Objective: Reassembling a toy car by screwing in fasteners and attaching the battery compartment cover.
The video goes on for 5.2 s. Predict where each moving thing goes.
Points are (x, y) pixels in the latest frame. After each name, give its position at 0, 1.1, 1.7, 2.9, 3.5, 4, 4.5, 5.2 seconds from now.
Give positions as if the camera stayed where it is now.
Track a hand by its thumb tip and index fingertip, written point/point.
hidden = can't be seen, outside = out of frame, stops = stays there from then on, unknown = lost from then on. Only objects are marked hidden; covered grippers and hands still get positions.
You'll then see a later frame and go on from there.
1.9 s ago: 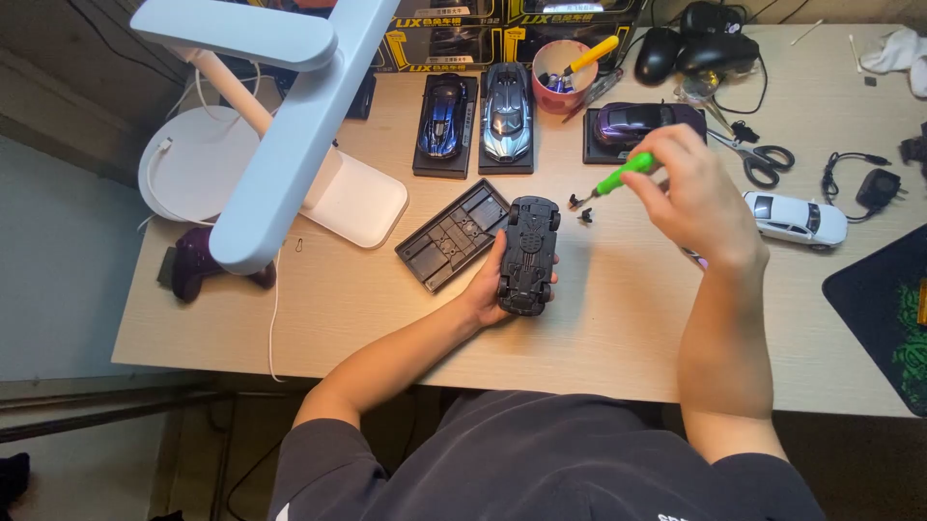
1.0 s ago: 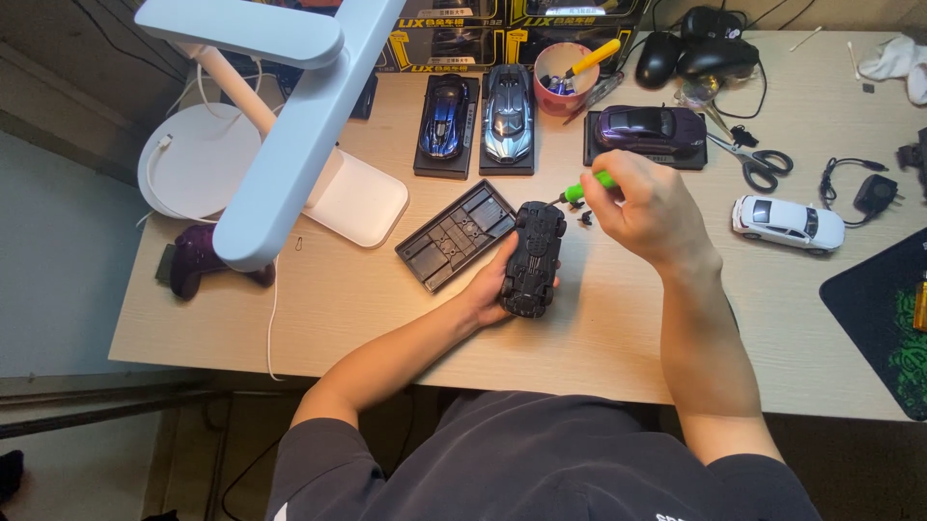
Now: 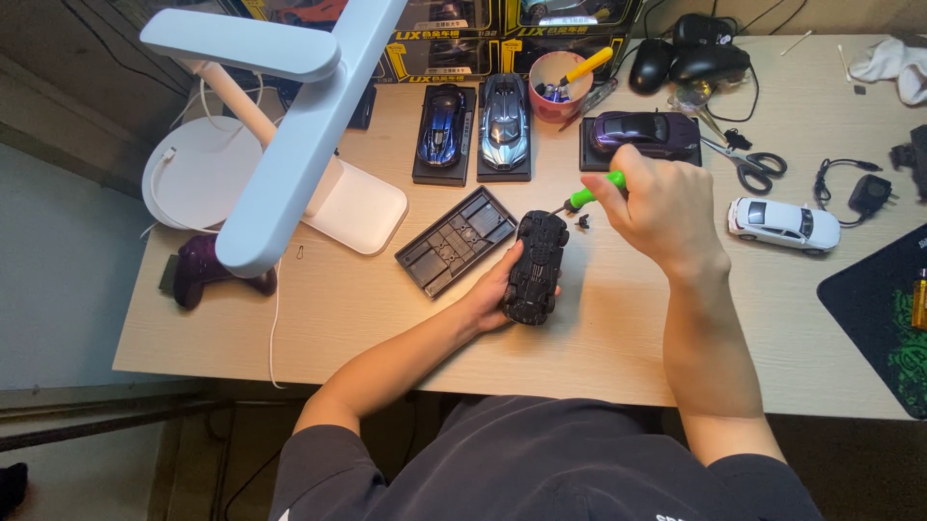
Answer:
right hand: (585, 175)/(628, 183) (602, 176)/(622, 172) (594, 178)/(637, 185) (599, 169)/(631, 186) (595, 184)/(623, 188) (602, 174)/(640, 187) (615, 196)/(629, 178) (608, 191)/(630, 190)

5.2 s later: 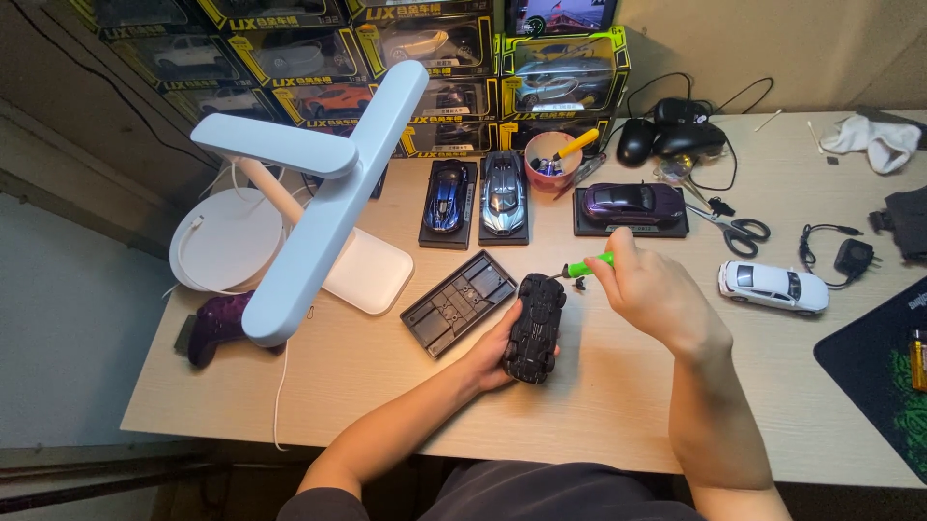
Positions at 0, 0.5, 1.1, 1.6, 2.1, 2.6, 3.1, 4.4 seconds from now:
black toy car: (535, 329) (534, 329) (536, 331) (534, 331) (536, 333) (535, 331) (535, 330) (520, 307)
green-handled screwdriver: (582, 268) (579, 266) (578, 268) (581, 266) (585, 268) (587, 270) (583, 264) (572, 335)
left hand: (523, 297)/(555, 325) (522, 295)/(557, 326) (525, 301)/(553, 326) (523, 299)/(554, 330) (529, 305)/(555, 326) (527, 304)/(552, 324) (528, 309)/(550, 318) (498, 294)/(538, 299)
right hand: (595, 262)/(616, 261) (582, 252)/(611, 253) (578, 256)/(612, 256) (587, 264)/(592, 253) (586, 260)/(614, 259) (588, 255)/(625, 261) (575, 276)/(588, 255) (567, 351)/(568, 330)

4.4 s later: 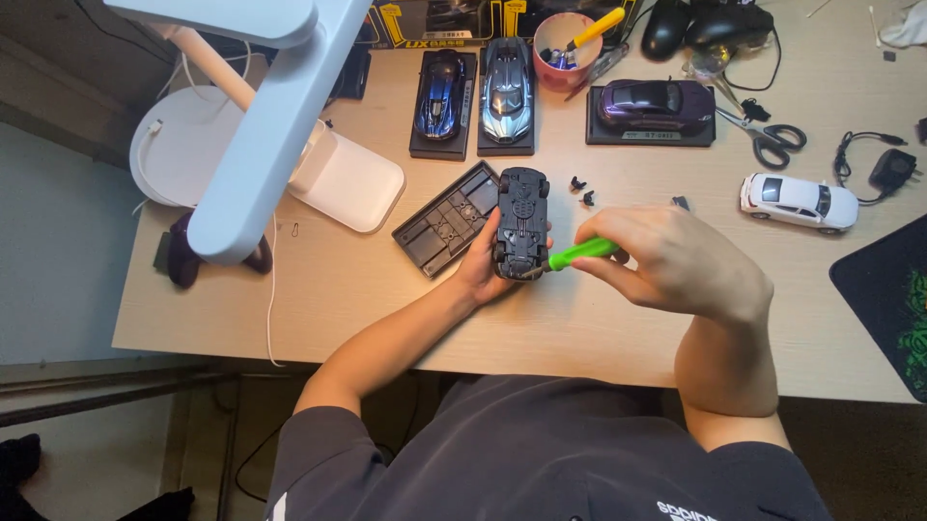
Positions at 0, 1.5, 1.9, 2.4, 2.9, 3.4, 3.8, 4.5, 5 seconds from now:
green-handled screwdriver: (582, 252) (568, 260) (562, 276) (570, 290) (570, 288) (567, 294) (569, 290) (569, 294) (567, 302)
left hand: (499, 208)/(542, 214) (503, 208)/(526, 210) (497, 204)/(542, 214) (512, 213)/(526, 212) stops
right hand: (575, 270)/(579, 246) (567, 271)/(585, 256) (574, 293)/(580, 274) (565, 299)/(615, 290) (582, 295)/(608, 288) (570, 313)/(582, 283) (577, 307)/(595, 287) (578, 300)/(606, 294) (571, 324)/(583, 308)

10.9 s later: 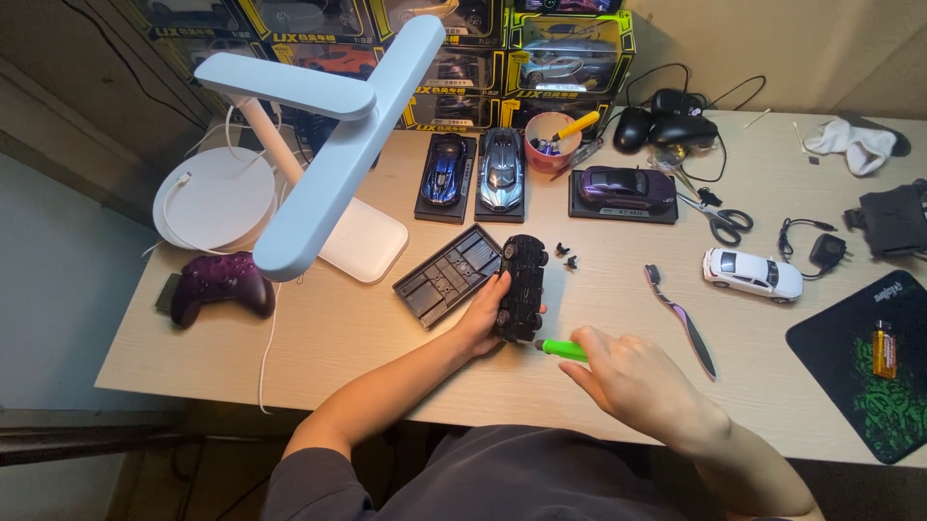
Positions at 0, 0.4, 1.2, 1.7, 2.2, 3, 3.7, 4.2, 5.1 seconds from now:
black toy car: (520, 288) (521, 289) (520, 288) (518, 287) (516, 286) (489, 317) (449, 268) (470, 278) (515, 276)
green-handled screwdriver: (565, 350) (564, 355) (564, 348) (639, 325) (637, 333) (591, 291) (554, 257) stops
left hand: (509, 273)/(528, 278) (510, 273)/(531, 279) (510, 269)/(518, 280) (498, 262)/(529, 280) (504, 269)/(523, 270) (450, 302)/(519, 326) (418, 262)/(470, 263) (440, 267)/(497, 271) (506, 262)/(521, 261)
right hand: (563, 368)/(581, 350) (555, 372)/(600, 364) (566, 360)/(585, 350) (660, 332)/(660, 332) (645, 343)/(647, 334) (504, 254)/(506, 253) (498, 257)/(497, 248) (522, 249)/(525, 251) (559, 270)/(558, 266)

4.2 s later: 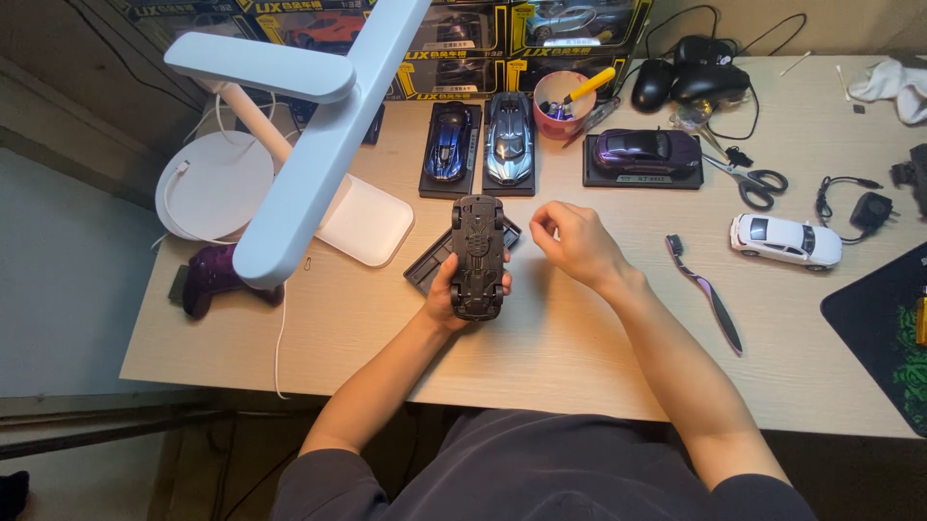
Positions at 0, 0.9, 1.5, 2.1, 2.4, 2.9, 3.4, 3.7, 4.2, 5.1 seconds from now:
black toy car: (478, 258) (526, 252) (530, 252) (533, 255) (535, 254) (537, 258) (537, 259) (537, 259) (531, 253) (531, 254)
left hand: (446, 248)/(506, 249) (516, 238)/(532, 236) (512, 243)/(533, 235) (518, 251)/(534, 244) (522, 251)/(535, 244) (530, 257)/(539, 246) (527, 255)/(542, 244) (525, 254)/(541, 243) (519, 247)/(536, 235) (515, 248)/(533, 232)
right hand: (532, 224)/(536, 227) (572, 245)/(571, 242) (556, 251)/(556, 248) (552, 256)/(554, 252) (554, 253)/(556, 249) (554, 261)/(561, 252) (556, 261)/(560, 249) (555, 260)/(559, 249) (552, 253)/(553, 250) (558, 251)/(556, 252)

